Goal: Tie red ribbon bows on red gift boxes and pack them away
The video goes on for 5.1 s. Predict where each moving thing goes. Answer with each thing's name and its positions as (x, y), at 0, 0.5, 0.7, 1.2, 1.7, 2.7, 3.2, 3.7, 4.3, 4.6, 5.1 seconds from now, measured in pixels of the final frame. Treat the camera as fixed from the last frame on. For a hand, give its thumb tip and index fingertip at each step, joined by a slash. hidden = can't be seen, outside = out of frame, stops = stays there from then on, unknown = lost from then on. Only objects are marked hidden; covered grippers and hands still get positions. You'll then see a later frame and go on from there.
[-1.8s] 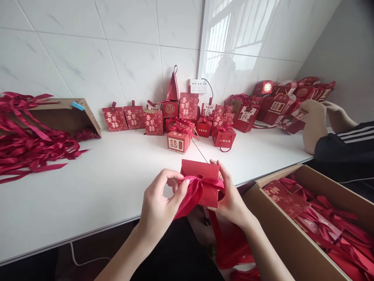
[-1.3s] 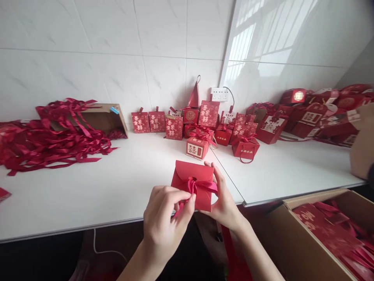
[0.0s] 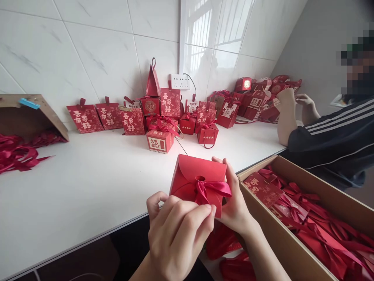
red gift box with round gold emblem and bow: (199, 184) (222, 179) (231, 178) (278, 186) (314, 209) (328, 221) (349, 229) (358, 238) outside outside outside
left hand: (206, 202)/(209, 210) (224, 199)/(228, 204) (227, 197)/(232, 201) (222, 174)/(224, 170) (243, 196)/(251, 188) (246, 203)/(249, 185) (245, 201)/(249, 186) stops
right hand: (199, 204)/(228, 160) (216, 200)/(244, 162) (220, 200)/(251, 162) (285, 205)/(297, 184) (358, 223)/(299, 204) (352, 230)/(305, 213) outside/(315, 212) (367, 243)/(314, 218) outside outside outside

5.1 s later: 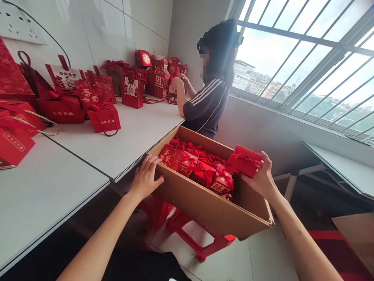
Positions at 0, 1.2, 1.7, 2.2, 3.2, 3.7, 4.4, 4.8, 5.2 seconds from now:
red gift box with round gold emblem and bow: (245, 162) (180, 138) (175, 138) stops
red gift box with bow and cord handle: (104, 118) (104, 118) (104, 118) (104, 118) (96, 121) outside outside (11, 221) (10, 222)
red gift box with cream double-happiness label and bow: (11, 142) (11, 142) (11, 142) (11, 142) outside outside stops
left hand: (160, 174)/(161, 161) (159, 179)/(162, 163) (164, 182)/(163, 164) (61, 210)/(69, 181) unknown
right hand: (240, 173)/(257, 152) (181, 143)/(186, 137) unknown

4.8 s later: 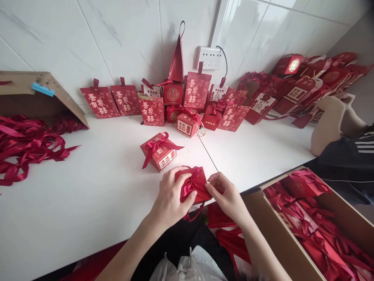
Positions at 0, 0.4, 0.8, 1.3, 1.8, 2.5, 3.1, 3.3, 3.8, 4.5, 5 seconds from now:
red gift box with bow and cord handle: (193, 185) (193, 186) (193, 186) (193, 186) (194, 188) (193, 188) (193, 188) (193, 188) (195, 191) (229, 195) (299, 210)
left hand: (192, 190)/(193, 176) (190, 190)/(193, 176) (191, 189)/(196, 183) (192, 187)/(197, 185) (192, 186)/(198, 187) (182, 179)/(178, 184) (179, 178)/(177, 185) (180, 178)/(176, 187) (181, 178)/(178, 183) (214, 179)/(210, 182) (233, 177)/(234, 178)
right hand: (207, 182)/(209, 184) (204, 208)/(208, 213) (202, 166)/(208, 175) (207, 194)/(219, 209) (213, 189)/(219, 197) (205, 184)/(212, 193) (207, 182)/(213, 193) (208, 183)/(213, 194) (198, 221)/(205, 165) (218, 210)/(248, 173) (331, 218)/(303, 207)

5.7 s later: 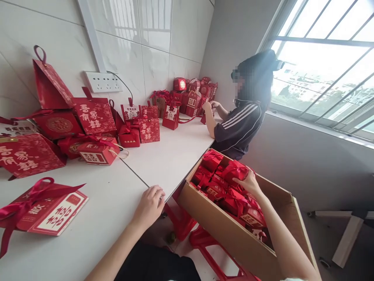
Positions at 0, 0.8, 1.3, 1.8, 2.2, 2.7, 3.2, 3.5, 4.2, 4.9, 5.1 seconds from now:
red gift box with bow and cord handle: (236, 174) (219, 171) stops
red gift box with gold lettering and bow: (129, 136) (129, 136) (128, 142) (129, 146) (127, 147) (140, 154) (113, 221) (124, 211) (129, 212) (132, 210) (132, 208)
left hand: (161, 197)/(164, 198) (158, 201)/(165, 199) (166, 202)/(169, 198) (165, 203)/(168, 200) (164, 202)/(168, 199) (166, 204)/(167, 203) (79, 225)/(86, 221) (114, 212)/(121, 206) (127, 206)/(129, 208) stops
right hand: (232, 177)/(243, 166) (140, 150)/(138, 140) (130, 147)/(131, 138) (128, 150)/(136, 134) (122, 153)/(138, 135) (140, 158)/(145, 135) (125, 232)/(125, 199) (109, 249)/(96, 248) (120, 243)/(108, 253) (141, 219)/(147, 240) (139, 222)/(146, 238)

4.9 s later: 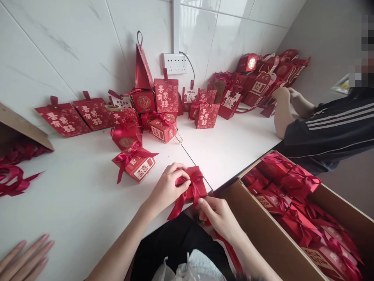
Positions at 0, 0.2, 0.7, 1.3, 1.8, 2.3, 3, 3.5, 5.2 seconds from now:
red gift box with gold lettering and bow: (192, 185) (192, 184) (187, 186) (189, 187) (190, 186) (195, 183) (203, 189) (237, 181) hidden
left hand: (187, 180)/(189, 183) (187, 179)/(189, 182) (180, 175)/(175, 169) (175, 178)/(170, 191) (176, 182)/(172, 177) (195, 208)/(199, 210) (207, 228)/(215, 232) (198, 174)/(200, 176) (124, 159)/(113, 152)
right hand: (199, 197)/(200, 216) (197, 198)/(199, 213) (197, 172)/(205, 182) (203, 177)/(207, 184) (199, 207)/(201, 166) (195, 198)/(215, 162) (202, 206)/(231, 166) (265, 178)/(234, 175) (264, 177)/(263, 171)

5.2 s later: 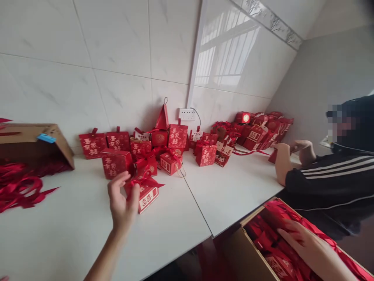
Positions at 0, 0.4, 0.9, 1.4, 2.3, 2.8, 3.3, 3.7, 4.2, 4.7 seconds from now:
red gift box with cream double-happiness label and bow: (143, 194) (153, 204) (164, 217) (163, 216) (167, 222) (164, 228) (163, 230) stops
left hand: (139, 185)/(132, 177) (147, 201)/(147, 188) (155, 213)/(147, 199) (158, 227)/(157, 227) (159, 218)/(153, 226) (160, 241)/(155, 254) (151, 276)/outside (157, 213)/(158, 218) (155, 216)/(152, 219) (153, 218)/(142, 235)
right hand: (268, 226)/(267, 219) (180, 194)/(183, 203) (179, 190)/(188, 210) (176, 206)/(184, 219) (181, 215)/(184, 226) (179, 219)/(184, 232) (177, 224)/(181, 236) (178, 222)/(181, 233) stops

